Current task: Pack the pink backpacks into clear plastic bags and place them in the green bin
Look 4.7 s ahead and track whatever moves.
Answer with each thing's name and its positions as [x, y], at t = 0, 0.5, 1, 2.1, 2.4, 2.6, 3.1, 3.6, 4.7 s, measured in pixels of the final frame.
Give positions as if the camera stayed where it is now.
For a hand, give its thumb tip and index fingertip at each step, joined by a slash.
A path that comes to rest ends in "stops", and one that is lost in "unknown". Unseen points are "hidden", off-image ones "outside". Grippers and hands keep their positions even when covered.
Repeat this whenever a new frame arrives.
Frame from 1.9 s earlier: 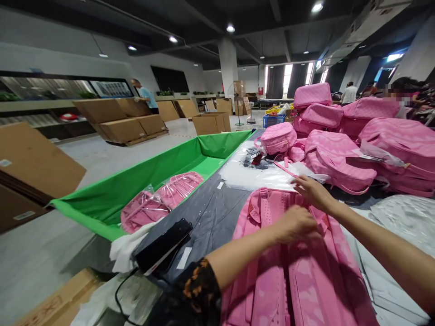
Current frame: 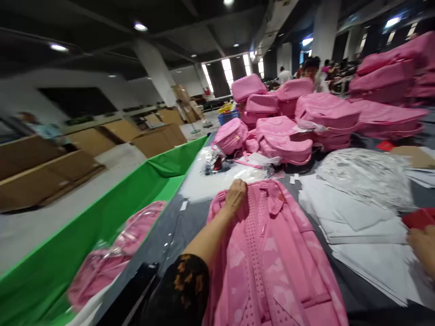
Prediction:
pink camouflage backpack: [265, 258] [265, 250] hidden [267, 250] [266, 253] [266, 253] [266, 253] [270, 261] [265, 241]
black thread snips: hidden [257, 181] [252, 181] [251, 183] [290, 163] hidden hidden hidden hidden

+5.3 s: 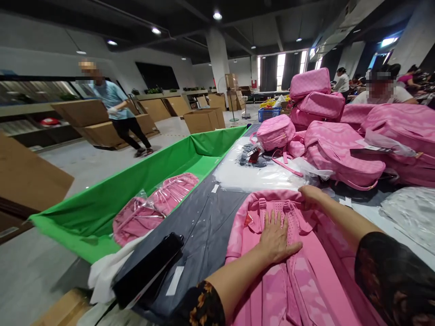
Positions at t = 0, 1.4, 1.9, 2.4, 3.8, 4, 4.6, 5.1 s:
pink camouflage backpack: [292, 258] hidden [287, 233] [296, 251] [285, 259] [272, 238] [265, 229] [282, 268]
clear plastic bag: [253, 172] [253, 172] [253, 172] [253, 172] [253, 172] [253, 172] [254, 173] [255, 181]

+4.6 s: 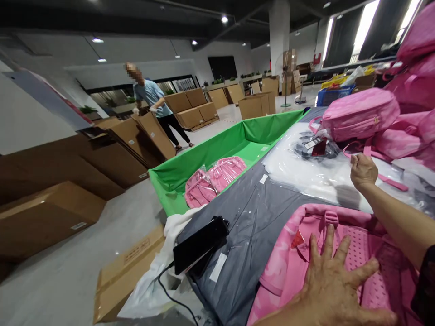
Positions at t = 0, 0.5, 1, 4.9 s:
pink camouflage backpack: [343, 272] [363, 294] stops
clear plastic bag: [319, 172] [396, 230] hidden outside
left hand: [401, 319]/[382, 259] outside/[391, 252] outside outside
right hand: [353, 154]/[350, 159] outside outside unknown

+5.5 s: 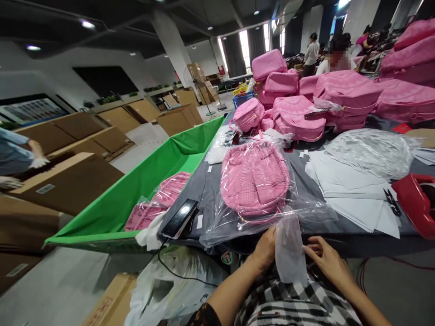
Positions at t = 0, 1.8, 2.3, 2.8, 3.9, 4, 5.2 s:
clear plastic bag: [257, 193] [260, 191] [268, 192] [266, 198] [266, 194] [266, 192] [262, 190]
dark hang tag in translucent sleeve: [290, 251] [308, 202] hidden hidden [295, 216] [293, 215] [303, 227]
left hand: [288, 242]/[292, 231] [292, 214]/[300, 207] unknown
right hand: [304, 244]/[305, 242] [317, 186]/[309, 189] [327, 216]/[316, 211] [334, 207]/[330, 203] [303, 210]/[294, 205] [302, 207]/[291, 204] [284, 208]/[292, 214]

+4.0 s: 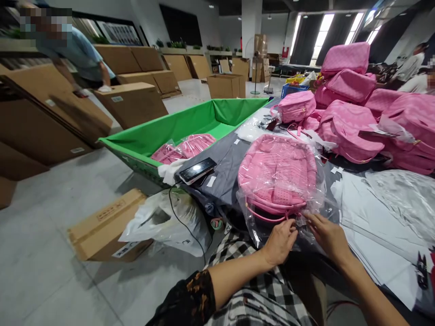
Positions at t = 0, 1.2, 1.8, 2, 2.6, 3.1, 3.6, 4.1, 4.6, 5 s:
dark hang tag in translucent sleeve: [300, 225] [315, 239] [300, 256] [308, 253] [311, 250] [304, 253] [304, 247] [299, 244] [302, 245] [298, 244]
left hand: [294, 233]/[299, 224] [298, 229]/[301, 228] [304, 244]/[299, 239] [308, 244]/[301, 234] [299, 225]/[296, 219] [307, 237]/[301, 230] [302, 223]/[299, 214] [297, 215]/[296, 213] [295, 208]/[291, 212] [297, 211]/[293, 215]
right hand: [311, 222]/[301, 213] [299, 213]/[301, 223] [304, 232]/[308, 228] [296, 219]/[302, 221] [295, 210]/[298, 214] [292, 213]/[296, 218] [291, 204]/[295, 213] [290, 207]/[295, 211] unknown

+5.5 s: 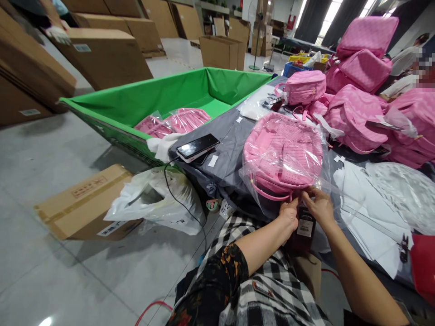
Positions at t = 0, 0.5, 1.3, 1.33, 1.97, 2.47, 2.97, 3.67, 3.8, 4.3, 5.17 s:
clear plastic bag: [285, 169] [285, 169] [285, 169] [285, 169] [290, 175] [290, 176] [299, 175] [276, 187] [273, 188] [281, 189] [280, 197]
dark hang tag in translucent sleeve: [305, 226] [305, 233] [310, 228] [311, 227] [316, 227] [312, 204] [307, 206] [299, 208] stops
left hand: [303, 194]/[298, 199] [313, 217]/[306, 205] [303, 211]/[299, 205] [303, 211]/[299, 205] [318, 221]/[312, 223] [304, 206]/[311, 207] unknown
right hand: [302, 191]/[302, 193] [309, 219]/[308, 214] [317, 236]/[315, 233] [317, 236]/[315, 232] [324, 240]/[321, 226] [360, 212]/[346, 207] [337, 231]/[331, 217] [320, 253]/[317, 251] [313, 260]/[312, 259] [332, 258]/[332, 259] [362, 293]/[361, 292]

